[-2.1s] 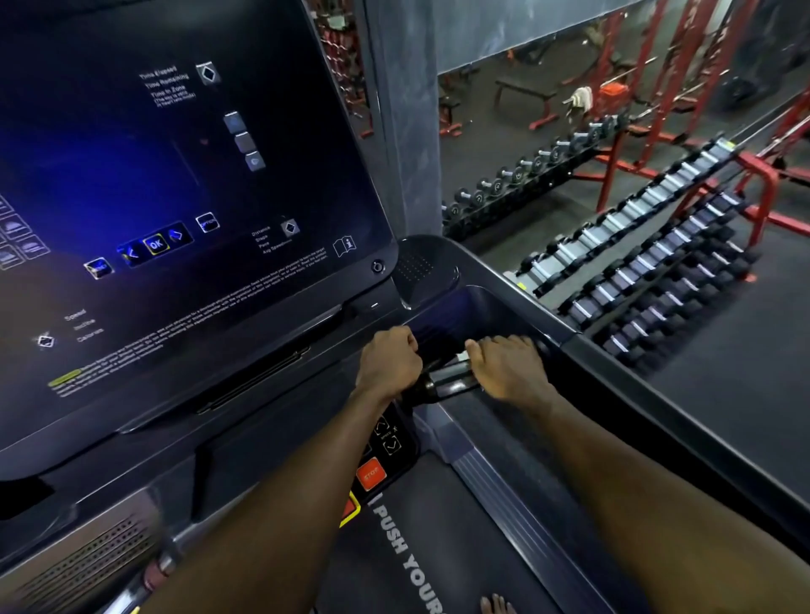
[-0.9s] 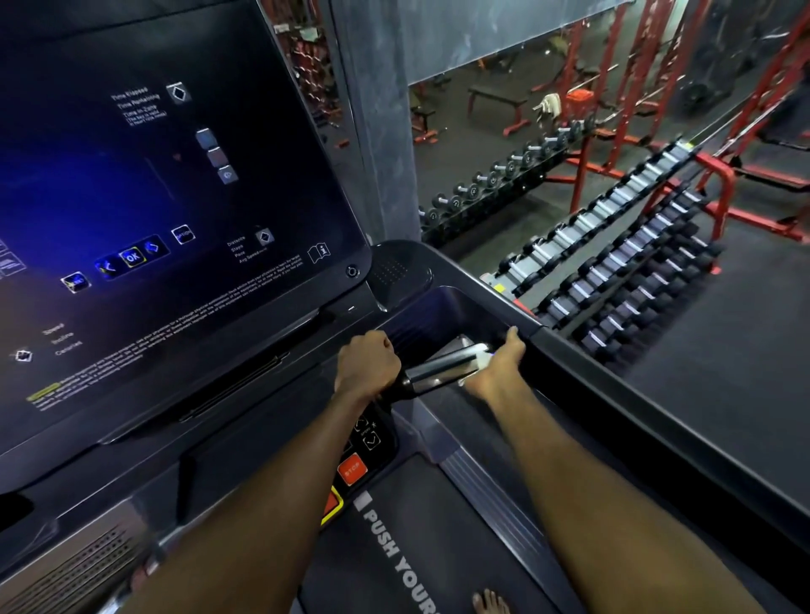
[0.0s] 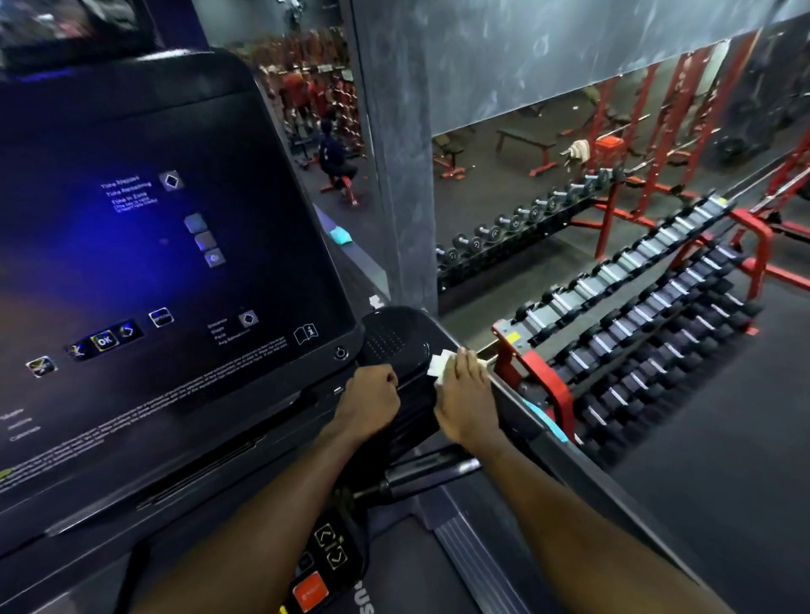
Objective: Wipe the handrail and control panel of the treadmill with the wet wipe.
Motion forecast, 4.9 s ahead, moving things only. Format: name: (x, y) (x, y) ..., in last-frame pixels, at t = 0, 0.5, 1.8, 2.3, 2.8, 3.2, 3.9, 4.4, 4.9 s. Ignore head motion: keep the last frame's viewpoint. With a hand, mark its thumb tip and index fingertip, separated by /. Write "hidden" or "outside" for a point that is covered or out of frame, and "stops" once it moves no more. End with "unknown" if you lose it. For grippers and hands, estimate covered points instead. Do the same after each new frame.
white wet wipe: (442, 366) (419, 334) (395, 310) (398, 310) (439, 329) (440, 337) (478, 369) (482, 375) (500, 389)
left hand: (383, 387)/(397, 396) (380, 367)/(394, 368) (392, 367)/(381, 348) (403, 364)/(376, 340) (406, 351)/(384, 347) (404, 351)/(388, 346) (413, 363)/(406, 346) (472, 373)/(474, 363) (470, 376)/(472, 358)
right hand: (438, 387)/(453, 358) (397, 362)/(402, 332) (385, 324)/(395, 302) (375, 324)/(395, 303) (415, 341)/(448, 324) (417, 350)/(445, 330) (447, 383)/(481, 355) (477, 374)/(502, 357) (488, 383)/(513, 398)

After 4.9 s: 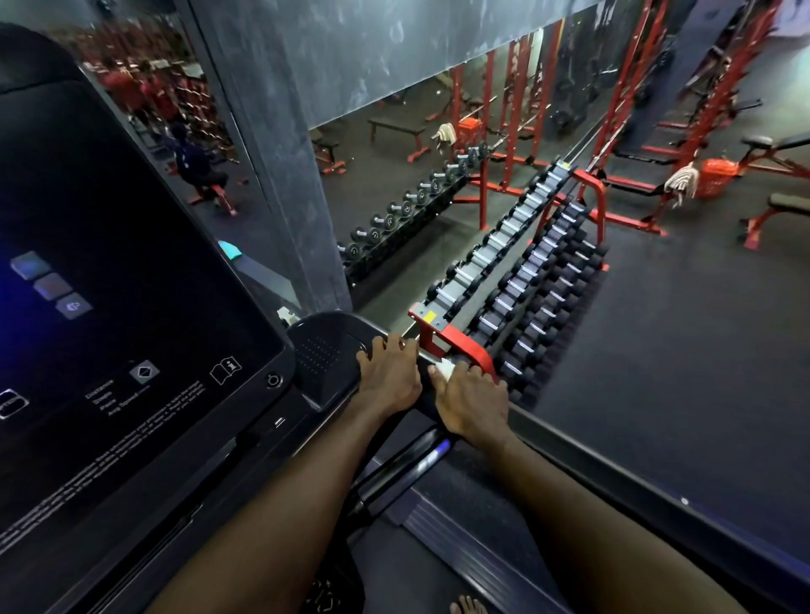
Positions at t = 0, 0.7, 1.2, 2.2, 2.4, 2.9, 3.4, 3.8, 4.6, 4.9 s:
white wet wipe: (445, 370) (474, 396) (495, 395) (588, 467) (602, 461) (723, 554) (809, 589) outside outside outside
left hand: (415, 365)/(412, 347) (454, 368)/(454, 367) (455, 363)/(451, 360) (512, 404)/(517, 405) (538, 415)/(527, 413) (669, 478)/(641, 487) (696, 494)/(663, 502) (725, 511)/(690, 512) (798, 551)/(756, 552) (798, 553)/(756, 555)
right hand: (434, 368)/(459, 374) (462, 397)/(502, 382) (481, 383)/(505, 404) (570, 473)/(603, 465) (584, 447)/(601, 464) (689, 556)/(716, 533) (792, 578)/outside outside outside outside

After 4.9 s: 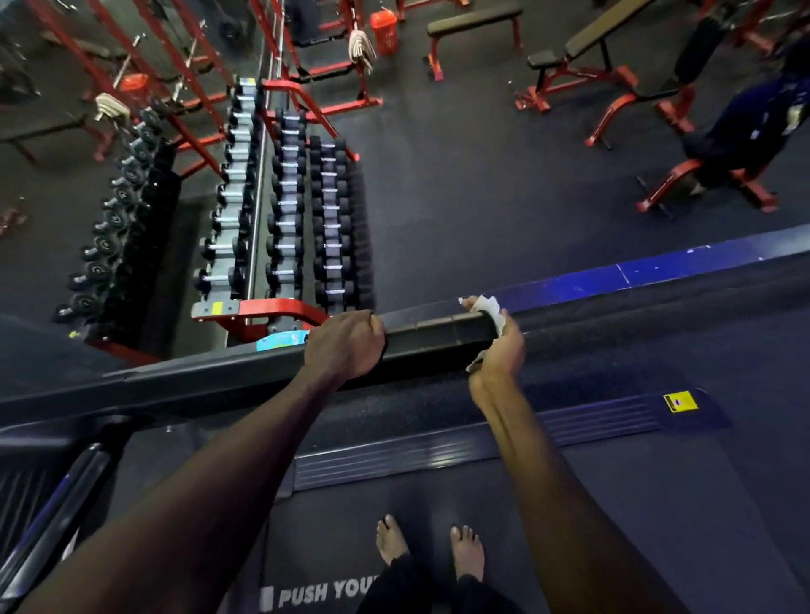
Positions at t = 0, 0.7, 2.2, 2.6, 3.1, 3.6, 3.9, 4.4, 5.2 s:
white wet wipe: (489, 313) (448, 372) hidden (225, 416) (214, 418) (201, 433) (204, 436) (149, 391) (131, 411)
left hand: (373, 318)/(369, 336) (370, 316)/(367, 332) (227, 343)/(228, 362) (222, 344)/(223, 357) (217, 344)/(210, 365) (180, 349)/(190, 349) (186, 400)/(187, 400) (144, 399)/(153, 399) (145, 403)/(134, 418)
right hand: (494, 311)/(466, 306) (462, 343)/(442, 330) unknown

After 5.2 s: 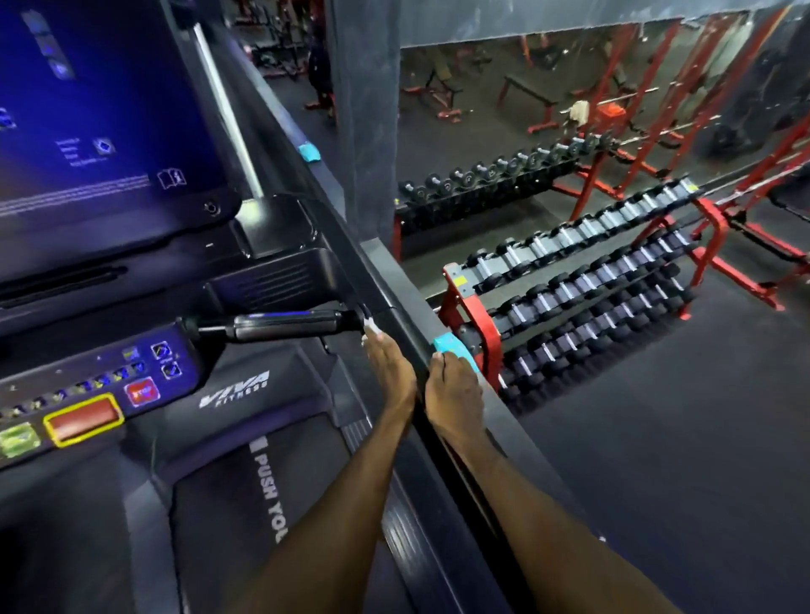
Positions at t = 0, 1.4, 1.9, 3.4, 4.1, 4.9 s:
white wet wipe: (371, 328) (408, 389) (407, 412) (461, 520) (480, 533) outside
left hand: (381, 338)/(366, 329) (418, 393)/(439, 386) (420, 425)/(395, 408) (486, 540)/(465, 491) (484, 563)/(494, 504) outside
right hand: (439, 355)/(433, 364) (440, 365)/(432, 364) (457, 430)/(455, 415) (475, 466)/(472, 449) (475, 463)/(474, 449) (530, 592)/(529, 514)

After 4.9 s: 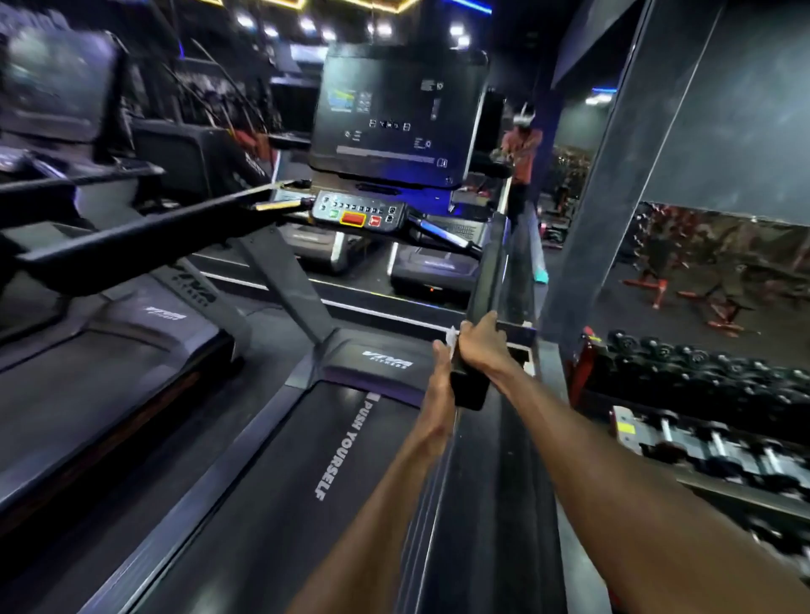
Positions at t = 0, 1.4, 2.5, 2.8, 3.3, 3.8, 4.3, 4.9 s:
white wet wipe: (452, 338) (499, 341) (498, 349) (500, 349) (505, 318) (509, 340) (507, 318) (503, 310)
left hand: (441, 342)/(470, 336) (461, 334)/(467, 326) (461, 327)/(466, 323) (462, 325)/(469, 324) (478, 305)/(474, 308) (471, 293)/(466, 301) (471, 286)/(467, 292) (476, 280)/(466, 286)
right hand: (466, 324)/(497, 315) (492, 335)/(481, 339) (489, 336)/(488, 334) (484, 339)/(491, 334) (497, 304)/(494, 305) (511, 316)/(492, 326) (498, 297)/(490, 299) (500, 290)/(494, 302)

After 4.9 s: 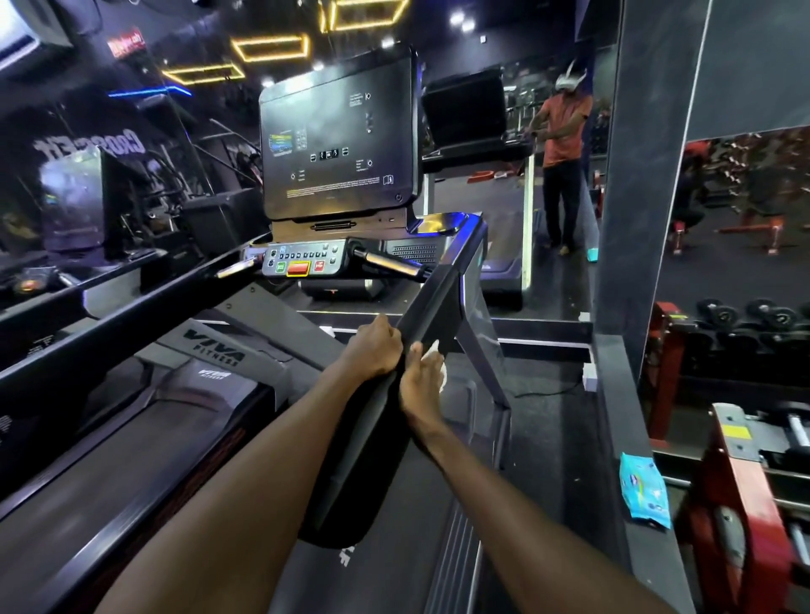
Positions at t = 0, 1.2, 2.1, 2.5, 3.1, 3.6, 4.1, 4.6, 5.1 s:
white wet wipe: (435, 362) (446, 309) (460, 315) (463, 305) (479, 284) (476, 275) (481, 252) (482, 267) (479, 239)
left hand: (393, 330)/(387, 337) (402, 310)/(402, 317) (412, 289)/(417, 297) (420, 281)/(419, 289) (439, 258)/(436, 262) (434, 255)/(436, 261) (448, 246)/(444, 256) (443, 245)/(447, 252) (459, 241)/(452, 244)
right hand: (417, 341)/(431, 350) (426, 304)/(435, 292) (442, 303)/(453, 305) (446, 287)/(458, 289) (468, 272)/(477, 274) (457, 264)/(471, 262) (467, 236)/(476, 238) (475, 251)/(476, 267) (459, 233)/(458, 230)

